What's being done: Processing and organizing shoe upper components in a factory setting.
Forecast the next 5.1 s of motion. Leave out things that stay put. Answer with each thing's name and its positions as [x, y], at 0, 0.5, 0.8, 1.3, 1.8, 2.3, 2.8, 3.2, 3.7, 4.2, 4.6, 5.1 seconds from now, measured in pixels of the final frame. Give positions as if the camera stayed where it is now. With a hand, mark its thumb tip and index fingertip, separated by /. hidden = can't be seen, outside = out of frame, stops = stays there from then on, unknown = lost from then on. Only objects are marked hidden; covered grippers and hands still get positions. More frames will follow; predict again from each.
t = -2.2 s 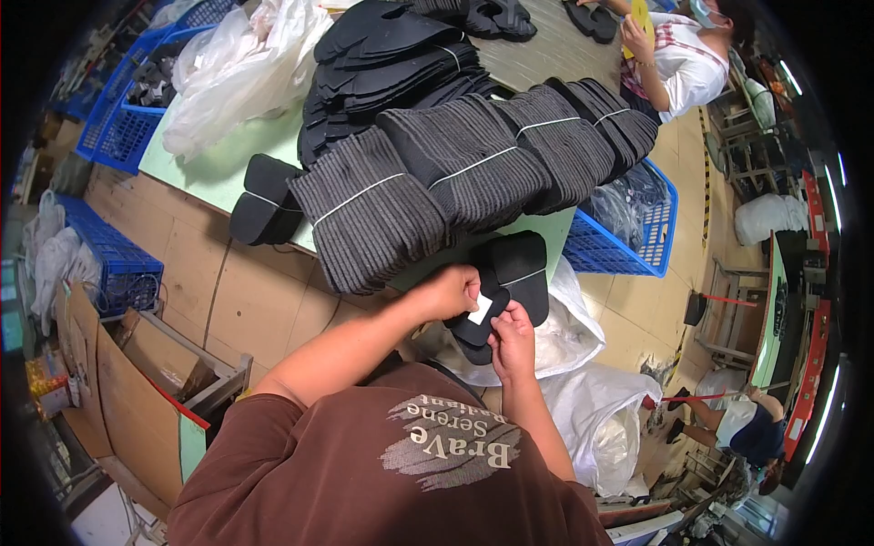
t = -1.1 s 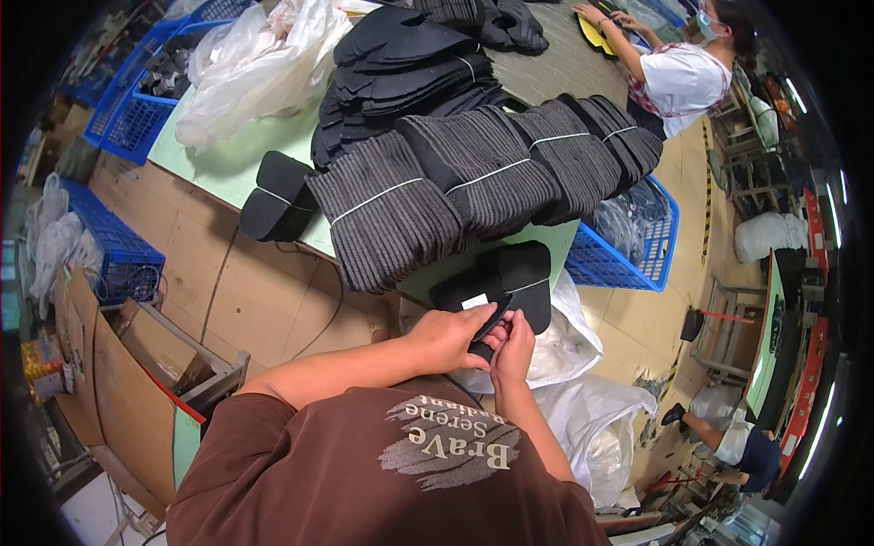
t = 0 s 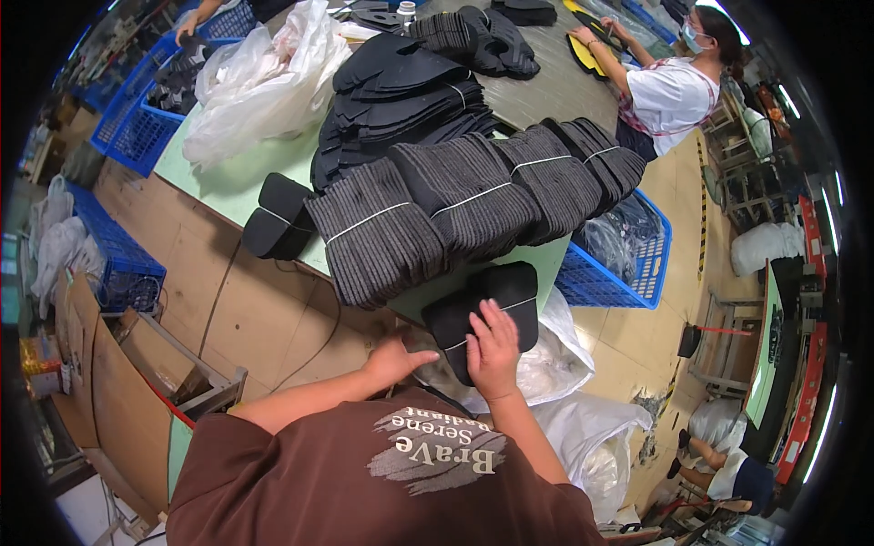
banded bundle of black fabric pieces: [452, 332] [465, 314] [474, 311] [472, 306] [472, 306] [472, 306] [472, 306] [472, 306] [468, 311] [523, 331] stops
banded bundle of black fabric pieces: [512, 300] [520, 308] [519, 298] [528, 307] stops
banded bundle of black fabric pieces: [279, 217] [279, 217] [279, 217] [279, 217] [282, 221] [284, 370] [470, 349] [617, 305] [537, 264] [571, 277] stops
banded bundle of dark grey pieces: [605, 157] [605, 157] [605, 157] [605, 157] [605, 157] [605, 157] [605, 157] [605, 157] [605, 157] [602, 166] [633, 167] [607, 327]
small snips with tan handle: hidden [426, 374] [424, 368] [370, 358] [262, 286] hidden hidden hidden hidden hidden hidden [492, 376]
left hand: [433, 358]/[410, 332] [460, 316]/[452, 332] [470, 318]/[458, 327] [374, 304]/[373, 316] [266, 234]/[267, 240] [249, 372]/[264, 347] [414, 394]/[410, 346] [509, 370]/[508, 347] [432, 308]/[411, 301] [415, 331]/[396, 319] [409, 339]/[394, 326] [540, 327]/[526, 323]
right hand: [467, 339]/[472, 318] [513, 320]/[545, 284] [512, 307]/[543, 273] [475, 344]/[474, 329] [410, 374]/[405, 356] [336, 409]/[337, 322] [471, 393]/[524, 327] [609, 308]/[614, 280] [543, 259]/[536, 246] [568, 195]/[628, 148] [624, 189]/[639, 173] [546, 368]/[559, 365]

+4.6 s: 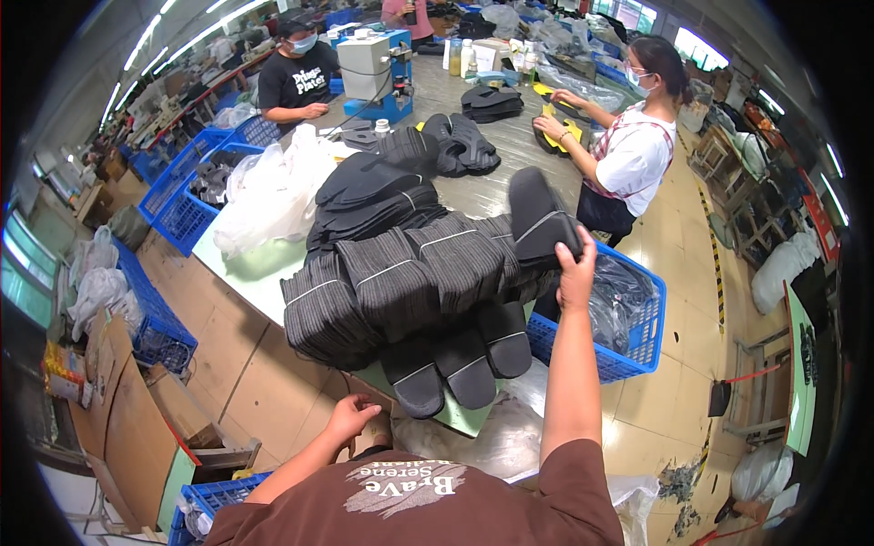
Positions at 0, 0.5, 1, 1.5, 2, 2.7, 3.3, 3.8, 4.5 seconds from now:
banded bundle of dark grey pieces: [542, 221] [497, 367] [517, 408] [519, 359] [513, 326] [509, 330] [456, 330] stops
banded bundle of dark grey pieces: [457, 258] [457, 258] [457, 258] [457, 258] [457, 258] [457, 258] [461, 243] [458, 379] [455, 346]
small snips with tan handle: hidden [423, 429] [431, 411] [438, 396] hidden hidden hidden hidden hidden
left hand: [378, 410]/[369, 400] [459, 382]/[463, 385] [488, 377]/[495, 381] [495, 355]/[495, 318] [490, 361]/[482, 332] [456, 334]/[451, 308] [407, 310]/[402, 291] [424, 410]/[453, 390] [437, 363]/[439, 369]
right hand: [556, 247]/[575, 228] [482, 425]/[479, 416] [546, 415]/[531, 387] [582, 413]/[588, 368] [538, 346]/[542, 338] [524, 344]/[549, 319] [466, 263]/[495, 222] [535, 393]/[510, 355] [443, 392]/[456, 356]

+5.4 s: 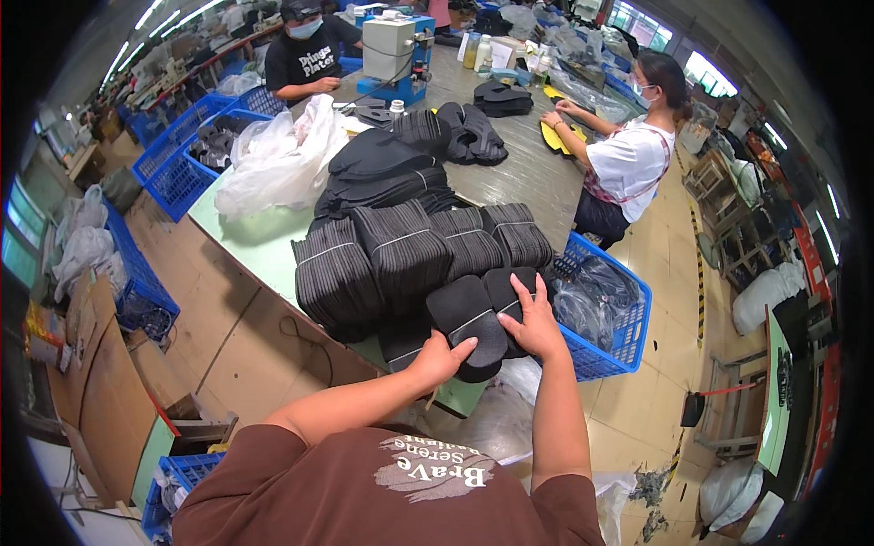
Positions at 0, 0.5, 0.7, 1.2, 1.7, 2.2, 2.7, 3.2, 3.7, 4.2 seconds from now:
banded bundle of dark grey pieces: [511, 296] [515, 293] [524, 309] stops
banded bundle of dark grey pieces: [402, 248] [402, 248] [402, 248] [441, 217] [377, 402] [380, 364] [391, 372] [406, 347] stops
banded bundle of dark grey pieces: [335, 273] [335, 273] [335, 273] [335, 273] [335, 273] [335, 273] [335, 273] [335, 273] [335, 273] [365, 223]
left hand: [469, 340]/[442, 315] [438, 357]/[424, 339] [336, 325]/[318, 300] [331, 311]/[307, 287] [308, 368]/[360, 353] [361, 418]/[361, 376] [356, 387]/[374, 371] [405, 368]/[387, 351] [349, 357]/[353, 360] [347, 277]/[329, 234]
right hand: [499, 322]/[514, 279] [492, 313]/[528, 266] [419, 303]/[441, 241] [462, 244]/[484, 219] [438, 395]/[417, 374] [421, 378]/[434, 357] [425, 371]/[428, 356] [428, 372]/[435, 350] [445, 367]/[453, 359] [415, 244]/[408, 249]

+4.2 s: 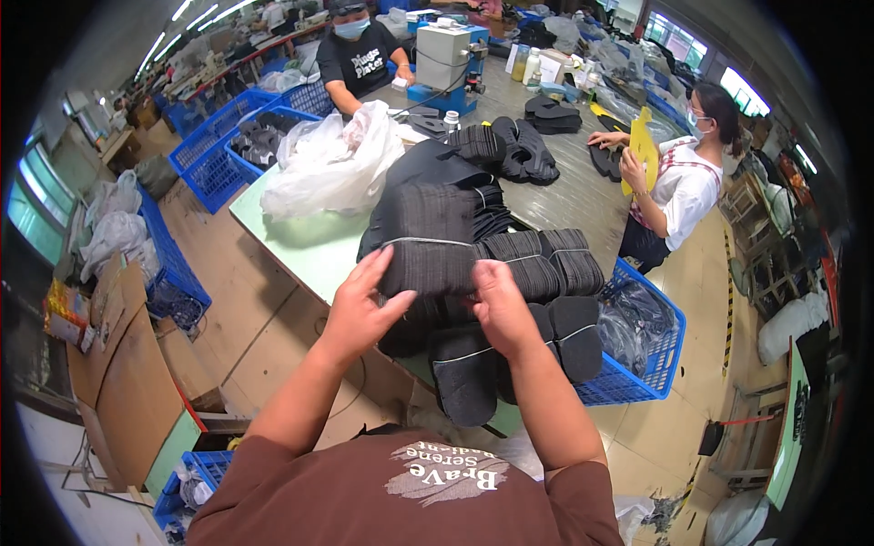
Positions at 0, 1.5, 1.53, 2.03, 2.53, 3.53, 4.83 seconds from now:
banded bundle of dark grey pieces: [430, 242] [511, 264] stops
small snips with tan handle: hidden [368, 362] [368, 361] [351, 360] [357, 429] [389, 440] [603, 460]
left hand: [407, 296]/[390, 248] [392, 301]/[402, 308] [391, 300]/[401, 308] [359, 298]/[366, 309] [378, 400]/[380, 405] [406, 418]/[406, 426] [626, 434]/[622, 446]
right hand: [478, 265]/[467, 267] [579, 352]/[586, 326] [578, 350]/[585, 324] [606, 345]/[603, 331] [509, 516]/[502, 517] outside unknown

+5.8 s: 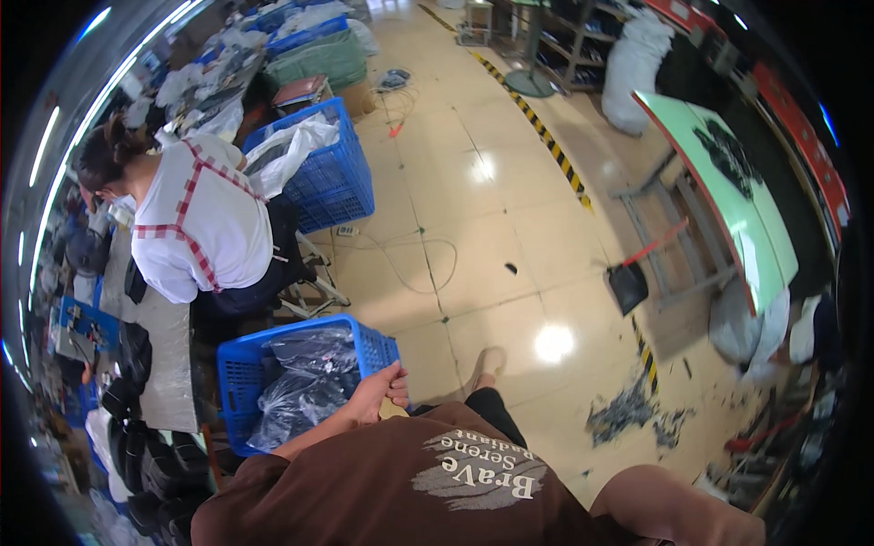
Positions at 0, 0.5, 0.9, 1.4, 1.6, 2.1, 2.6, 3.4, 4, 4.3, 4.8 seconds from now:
small snips with tan handle: [391, 407] [446, 279] [454, 190] [445, 142] [454, 123] [424, 110] [374, 129] hidden hidden hidden [284, 118]
left hand: [392, 361]/[399, 374] [414, 225]/[433, 234] [442, 149]/[456, 162] [440, 126]/[447, 129] [455, 112]/[456, 112] [413, 100]/[409, 104] [360, 125]/[365, 128] [335, 119]/[339, 122] [336, 110]/[336, 116] [333, 119]/[333, 125] [288, 115]/[286, 119]

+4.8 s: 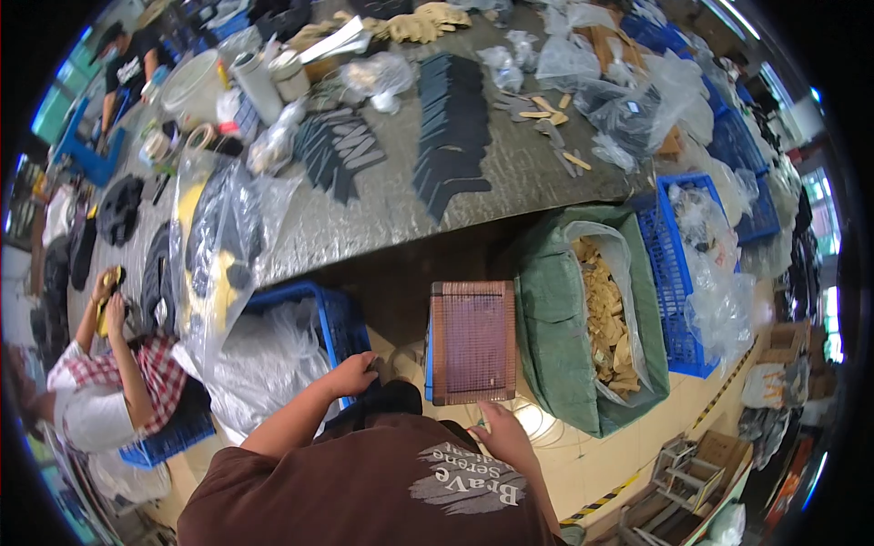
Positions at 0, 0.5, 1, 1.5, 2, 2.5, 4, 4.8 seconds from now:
small snips with tan handle: [374, 363] [479, 388] [489, 396] [494, 472] [491, 544] outside outside outside
coiled clear hose with red spray gun: [542, 423] [542, 423] [542, 423] [542, 423] [542, 423] [542, 423] [530, 427] [563, 429]
left hand: [374, 377]/[379, 361] [477, 409]/[496, 386] [473, 399]/[508, 368] [477, 472]/[510, 454] outside/[505, 530] [419, 418]/[418, 411] [505, 454]/[500, 440] [527, 459]/[522, 453]
right hand: [470, 433]/[476, 407] [483, 392]/[478, 387] [483, 392]/[479, 382] [493, 469]/[485, 462] [493, 543]/[487, 532] outside outside outside

